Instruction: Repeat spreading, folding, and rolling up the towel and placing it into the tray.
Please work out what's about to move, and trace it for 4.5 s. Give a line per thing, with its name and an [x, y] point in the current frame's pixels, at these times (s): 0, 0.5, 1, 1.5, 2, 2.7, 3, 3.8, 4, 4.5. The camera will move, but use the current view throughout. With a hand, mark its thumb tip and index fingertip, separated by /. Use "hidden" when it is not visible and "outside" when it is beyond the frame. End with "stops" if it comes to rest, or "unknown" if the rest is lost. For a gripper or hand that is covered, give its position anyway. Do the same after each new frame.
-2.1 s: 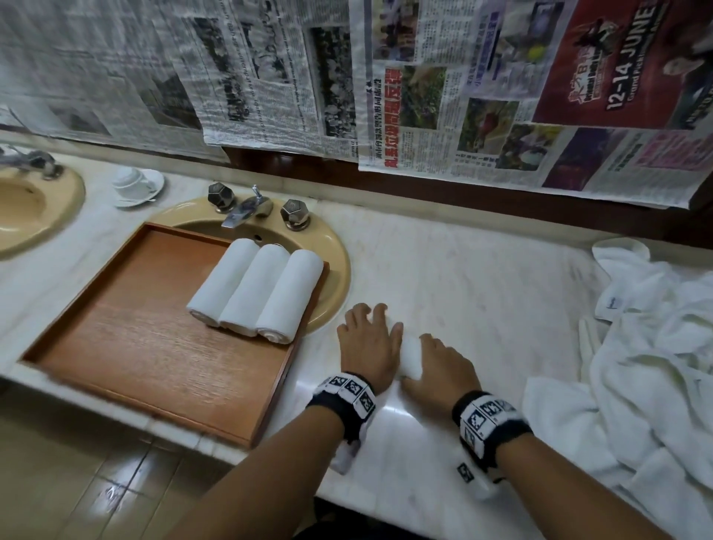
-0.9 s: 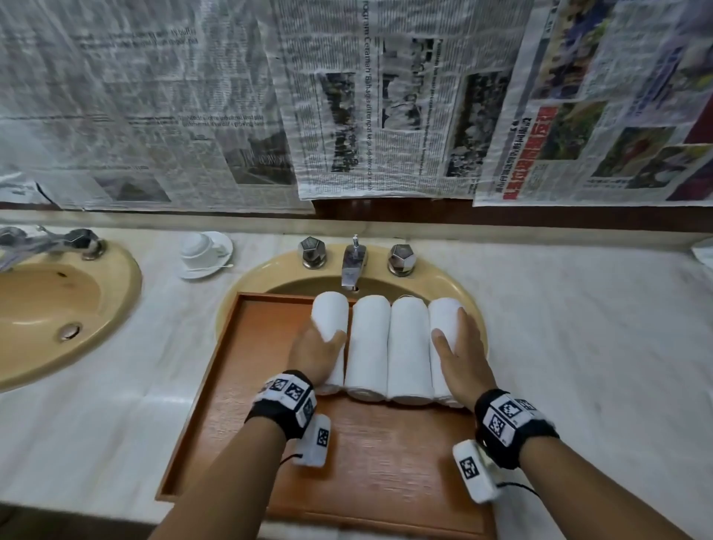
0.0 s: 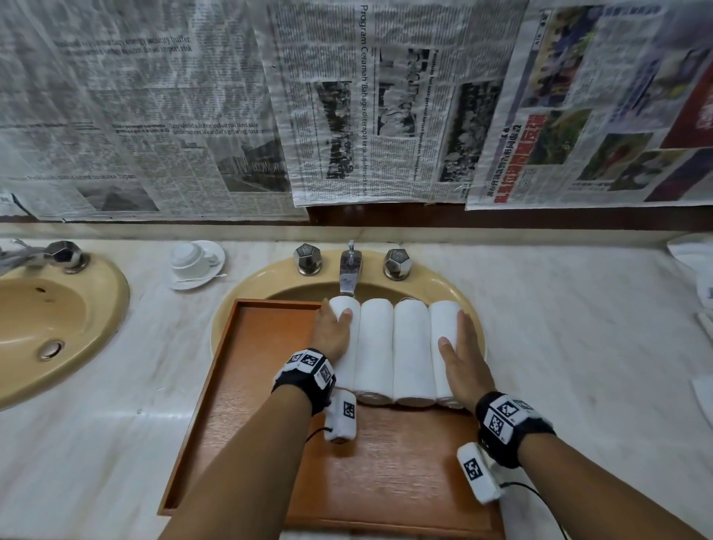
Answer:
rolled white towel: [345, 345] [327, 348] [335, 346] stops
white hand towel with small label: outside outside outside outside outside outside outside [591, 367] [581, 381] [687, 436]
left hand: [347, 310]/[323, 300] [373, 315]/[345, 291] [591, 356]/[573, 326] [640, 347]/[613, 317] [643, 344]/[615, 312] [643, 344]/[617, 312] [646, 344]/[618, 311] [542, 338]/[521, 328] [538, 336]/[504, 322] [661, 335]/[671, 331]
right hand: [444, 340]/[461, 311] [473, 342]/[485, 318] [648, 341]/[651, 317] outside outside outside outside [640, 346]/[641, 319] [624, 384]/[602, 360] [655, 347]/[640, 319]

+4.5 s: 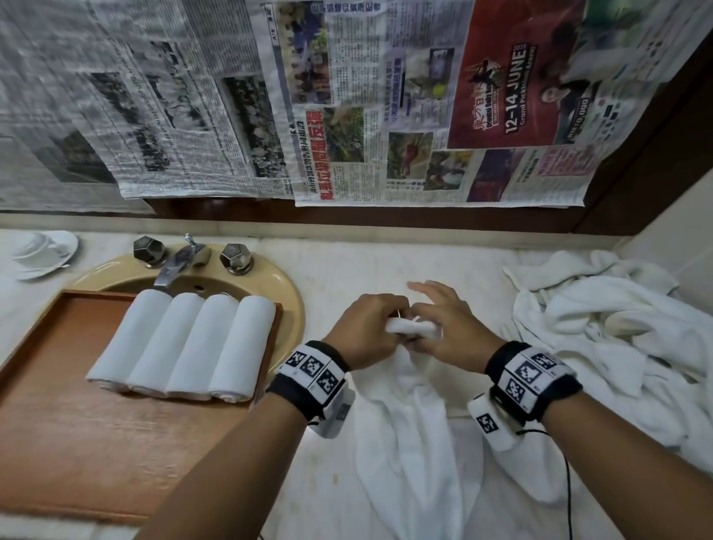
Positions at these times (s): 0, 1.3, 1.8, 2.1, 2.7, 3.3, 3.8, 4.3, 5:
white hand towel with small label: [414, 434] [393, 358] [387, 351] [392, 341] [393, 345] [382, 340] [381, 340] [398, 421] [398, 407]
left hand: [404, 335]/[404, 331] [340, 300]/[328, 291] [343, 355]/[333, 352] [313, 308]/[300, 313] [330, 350]/[326, 356] [337, 388]/[320, 385] [319, 347]/[309, 337] [328, 410]/[311, 425] [305, 404]/[310, 406]
right hand: [407, 346]/[402, 319] [455, 309]/[454, 316] [427, 344]/[426, 353] [479, 302]/[475, 326] [434, 372]/[441, 376] [414, 369]/[443, 370] [467, 339]/[466, 352] [458, 399]/[476, 399] [470, 427]/[478, 405]

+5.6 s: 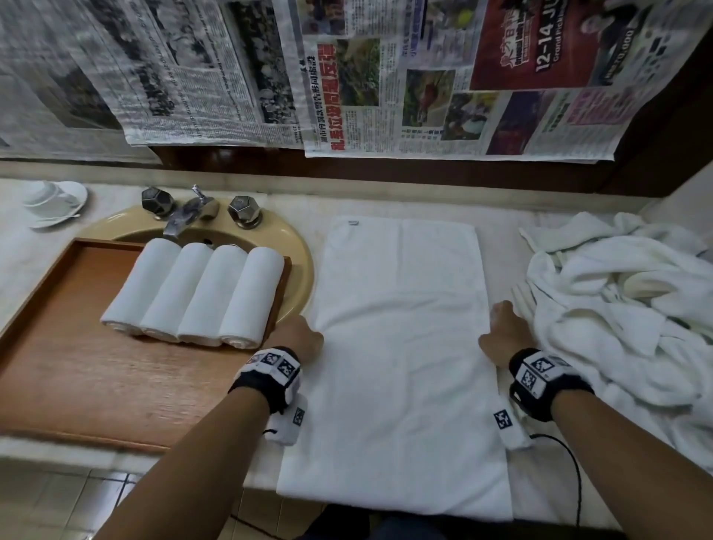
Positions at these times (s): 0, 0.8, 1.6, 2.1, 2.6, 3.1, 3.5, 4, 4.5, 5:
white hand towel with small label: [401, 356] [401, 335] [404, 330] [402, 352] [404, 361] [407, 355] [403, 351] [398, 349] [393, 331] [401, 334]
left hand: [313, 336]/[304, 335] [403, 282]/[397, 252] [380, 242]/[368, 218] [374, 312]/[367, 279] [361, 382]/[349, 341] [367, 432]/[354, 385] [395, 414]/[383, 369] [387, 362]/[376, 324] [450, 317]/[445, 317] [496, 313]/[479, 307]
right hand: [486, 338]/[495, 314] [409, 277]/[409, 251] [456, 256]/[467, 236] [438, 334]/[459, 306] [452, 397]/[467, 358] [453, 446]/[456, 400] [411, 416]/[413, 373] [416, 369]/[423, 332] [493, 281]/[488, 292] [484, 263]/[486, 268]

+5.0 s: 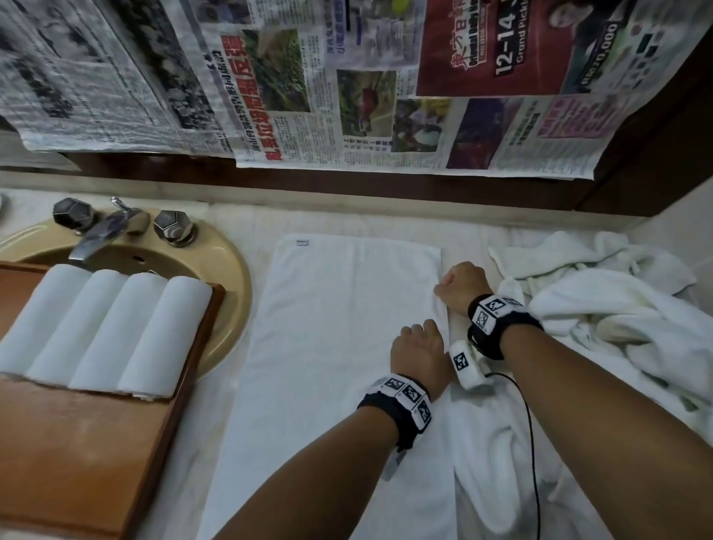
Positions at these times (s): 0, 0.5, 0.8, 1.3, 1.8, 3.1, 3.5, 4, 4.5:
white hand towel with small label: [345, 373] [350, 372] [317, 366] [322, 361] [325, 335] [302, 385] [298, 400] [301, 374] [308, 387]
left hand: [451, 353]/[433, 345] [449, 333]/[446, 327] [387, 286]/[387, 291] [285, 288]/[287, 296] [281, 265]/[282, 274] [269, 357]/[257, 353] [268, 362]/[268, 354] [269, 352]/[251, 371] [298, 360]/[296, 320]
right hand: [443, 291]/[446, 297] [456, 281]/[453, 270] [392, 248]/[389, 236] [334, 242]/[335, 236] [343, 232]/[342, 236] [302, 389]/[309, 384] [311, 399]/[309, 397] [257, 404]/[251, 400] [308, 392]/[342, 352]

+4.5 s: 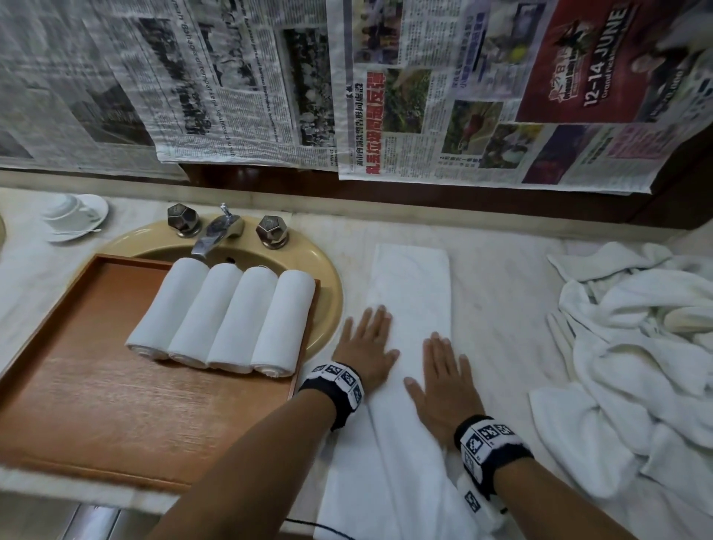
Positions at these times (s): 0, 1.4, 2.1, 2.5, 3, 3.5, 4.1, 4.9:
white hand towel with small label: [404, 373] [419, 357] [424, 382] [417, 383] [411, 375] [412, 368] [411, 352] [420, 334]
left hand: [394, 349]/[387, 314] [412, 282]/[407, 257] [381, 363]/[358, 362] [379, 361]/[383, 358] [361, 357]/[356, 352] [381, 332]/[369, 305] [409, 315]/[408, 286] [396, 285]/[385, 304]
right hand: [411, 375]/[433, 342] [431, 285]/[439, 260] [463, 381]/[474, 386] [420, 386]/[428, 386] [433, 376]/[440, 345] [448, 370]/[466, 340] [419, 327]/[428, 298] [435, 394]/[442, 391]

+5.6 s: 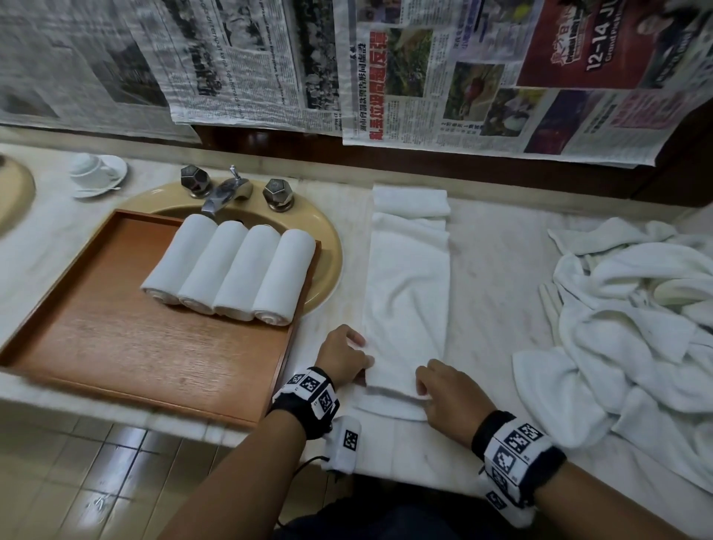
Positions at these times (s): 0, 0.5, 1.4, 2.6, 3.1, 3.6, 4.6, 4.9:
white hand towel with small label: [407, 303] [405, 313] [406, 310] [415, 275] [411, 277] [413, 276] [412, 266] [412, 260]
left hand: [370, 363]/[361, 348] [354, 371]/[353, 360] [378, 308]/[368, 278] [403, 282]/[402, 255] [395, 355]/[392, 358] [381, 362]/[388, 360] [404, 345]/[393, 343] [402, 321]/[398, 319]
right hand: [434, 397]/[423, 393] [425, 425]/[414, 419] [429, 333]/[450, 302] [419, 375]/[424, 359] [421, 351]/[419, 356] [430, 375]/[428, 372] [420, 329]/[417, 330] [429, 339]/[426, 336]

